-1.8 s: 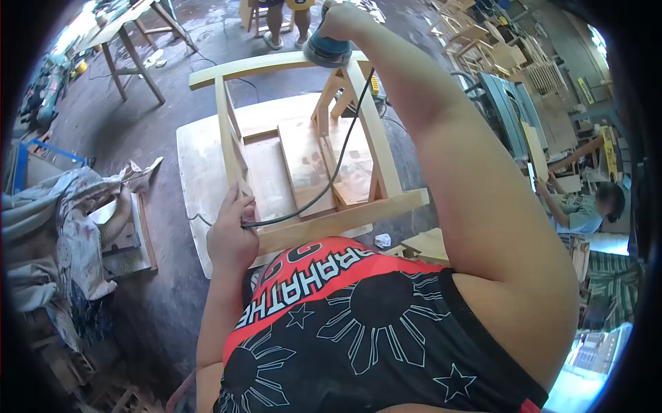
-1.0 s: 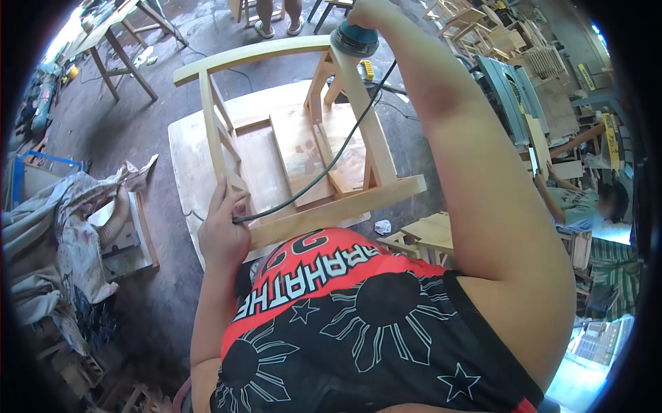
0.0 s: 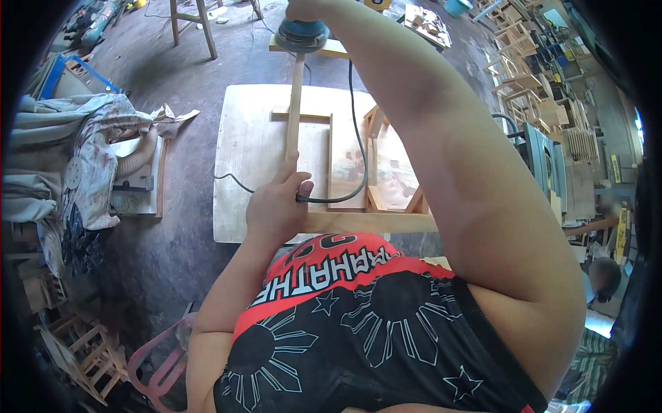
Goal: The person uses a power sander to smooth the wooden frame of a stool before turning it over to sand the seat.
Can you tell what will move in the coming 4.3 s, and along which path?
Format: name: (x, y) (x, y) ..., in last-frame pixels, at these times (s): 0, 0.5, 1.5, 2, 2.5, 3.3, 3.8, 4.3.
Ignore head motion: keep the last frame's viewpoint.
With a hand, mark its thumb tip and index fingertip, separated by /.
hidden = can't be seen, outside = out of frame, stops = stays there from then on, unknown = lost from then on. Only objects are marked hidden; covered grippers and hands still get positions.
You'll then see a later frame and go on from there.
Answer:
teal corded power sander: (302, 31) (302, 34) (268, 122) (303, 52) (390, 45) (443, 82) (447, 128) (446, 189)
left hand: (307, 185)/(304, 181) (307, 185)/(304, 182) (285, 200)/(288, 204) (301, 184)/(296, 188) (284, 175)/(289, 184) (295, 169)/(295, 177) unknown
right hand: (294, 8)/(299, 5) (295, 12)/(294, 5) (283, 135)/(270, 117) (294, 28)/(290, 11) (391, 24)/(398, 11) (451, 66)/(454, 62) unknown

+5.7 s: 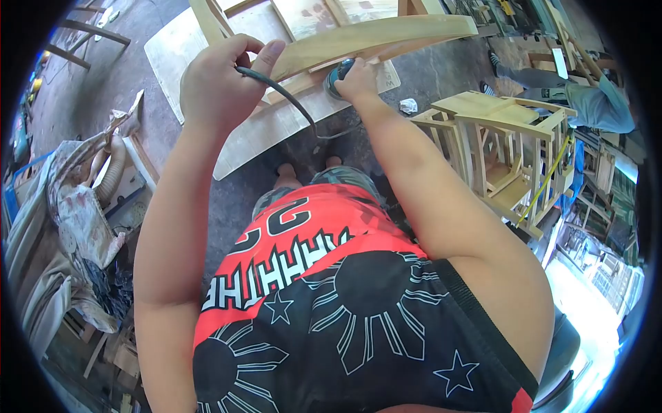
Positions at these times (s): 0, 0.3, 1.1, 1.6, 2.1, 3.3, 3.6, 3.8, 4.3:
teal corded power sander: (340, 78) (340, 76) (283, 91) (279, 92) hidden (329, 80) (341, 74) (324, 80) (290, 89)
right hand: (340, 81)/(358, 64) (339, 79)/(354, 60) (280, 98)/(287, 75) (283, 88)/(281, 73) (278, 85)/(271, 79) (333, 81)/(339, 65) (344, 76)/(352, 61) (329, 81)/(334, 66) (297, 92)/(298, 80)

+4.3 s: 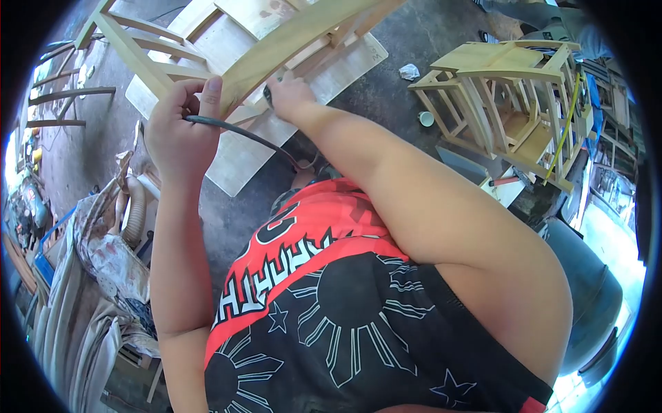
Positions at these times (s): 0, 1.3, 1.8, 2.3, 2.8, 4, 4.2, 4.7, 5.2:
teal corded power sander: (271, 95) (266, 100) (236, 156) (227, 134) hidden (231, 137) stops
left hand: (218, 78)/(209, 90) (175, 194)/(173, 200) (243, 258)/(236, 254) (227, 137)/(220, 134) (245, 124)/(233, 114) (248, 138)/(233, 126) (251, 139)/(234, 126) (246, 137)/(233, 121) (248, 143)/(237, 125)
right hand: (278, 96)/(275, 83) (273, 96)/(268, 80) (249, 157)/(235, 140) (235, 144)/(228, 116) (267, 144)/(248, 127) outside outside outside outside

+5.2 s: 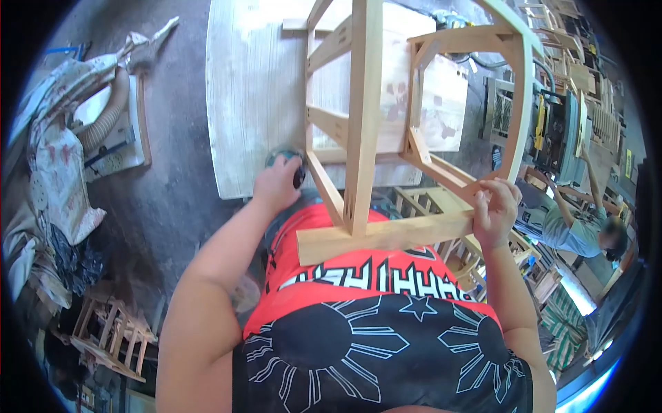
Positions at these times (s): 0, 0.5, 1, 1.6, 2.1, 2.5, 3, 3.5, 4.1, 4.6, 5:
teal corded power sander: (288, 166) (283, 32) (297, 12) (300, 11) (297, 13) (297, 12) (296, 8) (285, 101) (281, 231) (430, 226) (464, 228)
left hand: (294, 188)/(297, 164) (285, 45)/(278, 17) (300, 18)/outside (304, 15)/outside (301, 13)/outside (304, 10)/outside (303, 11)/outside (270, 39)/(268, 14) (280, 245)/(276, 218) (432, 229)/(420, 209) (462, 232)/(461, 219)
right hand: (481, 193)/(483, 186) (483, 194)/(485, 185) (483, 195)/(489, 184) (483, 196)/(488, 184) (482, 195)/(487, 185) (483, 196)/(488, 185) (484, 194)/(489, 185) (485, 191)/(490, 184) (503, 205)/(504, 192) (427, 256)/(433, 221) (451, 243)/(470, 224)

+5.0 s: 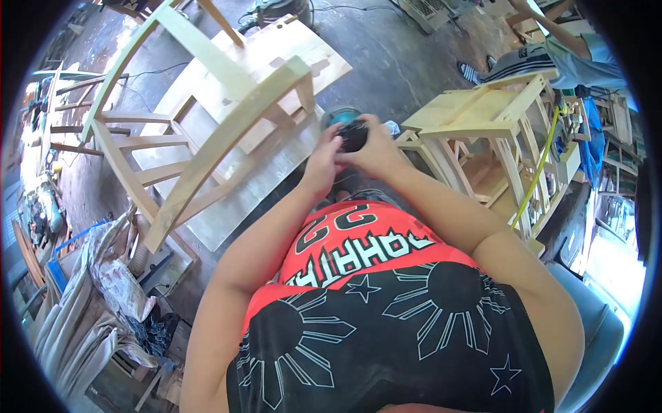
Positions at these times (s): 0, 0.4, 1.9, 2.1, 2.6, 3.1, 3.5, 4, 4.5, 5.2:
teal corded power sander: (346, 129) (373, 70) (327, 46) (328, 48) (290, 66) (295, 67) (325, 50) (282, 72) (321, 49) (309, 76)
left hand: (335, 137)/(340, 125) (223, 129)/(217, 103) (199, 26)/(189, 40) (200, 26)/(188, 40) (199, 27)/(187, 41) (200, 25)/(188, 40) (199, 29)/(187, 43) (199, 28)/(187, 42) (197, 31)/(185, 48) (194, 31)/(184, 46)
right hand: (340, 159)/(362, 119) (372, 73)/(390, 54) (329, 48)/(333, 33) (331, 49)/(336, 34) (295, 73)/(294, 56) (301, 73)/(301, 57) (327, 52)/(333, 36) (286, 77)/(284, 60) (322, 47)/(329, 31) (315, 79)/(318, 62)

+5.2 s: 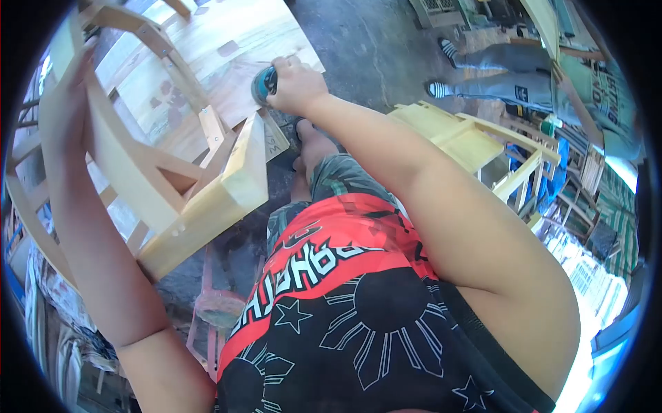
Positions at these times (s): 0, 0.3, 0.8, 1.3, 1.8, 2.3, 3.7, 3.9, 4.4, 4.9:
teal corded power sander: (266, 85) (305, 62) (281, 82) (320, 60) (272, 86) (265, 57) (198, 64) (189, 45) (214, 72) (281, 34)
right hand: (272, 92)/(282, 64) (310, 63)/(329, 43) (284, 89)/(300, 64) (322, 59)/(342, 41) (277, 95)/(288, 66) (265, 57)/(279, 31) (201, 63)/(204, 40) (190, 44)/(194, 22) (220, 77)/(221, 52) (282, 28)/(300, 9)

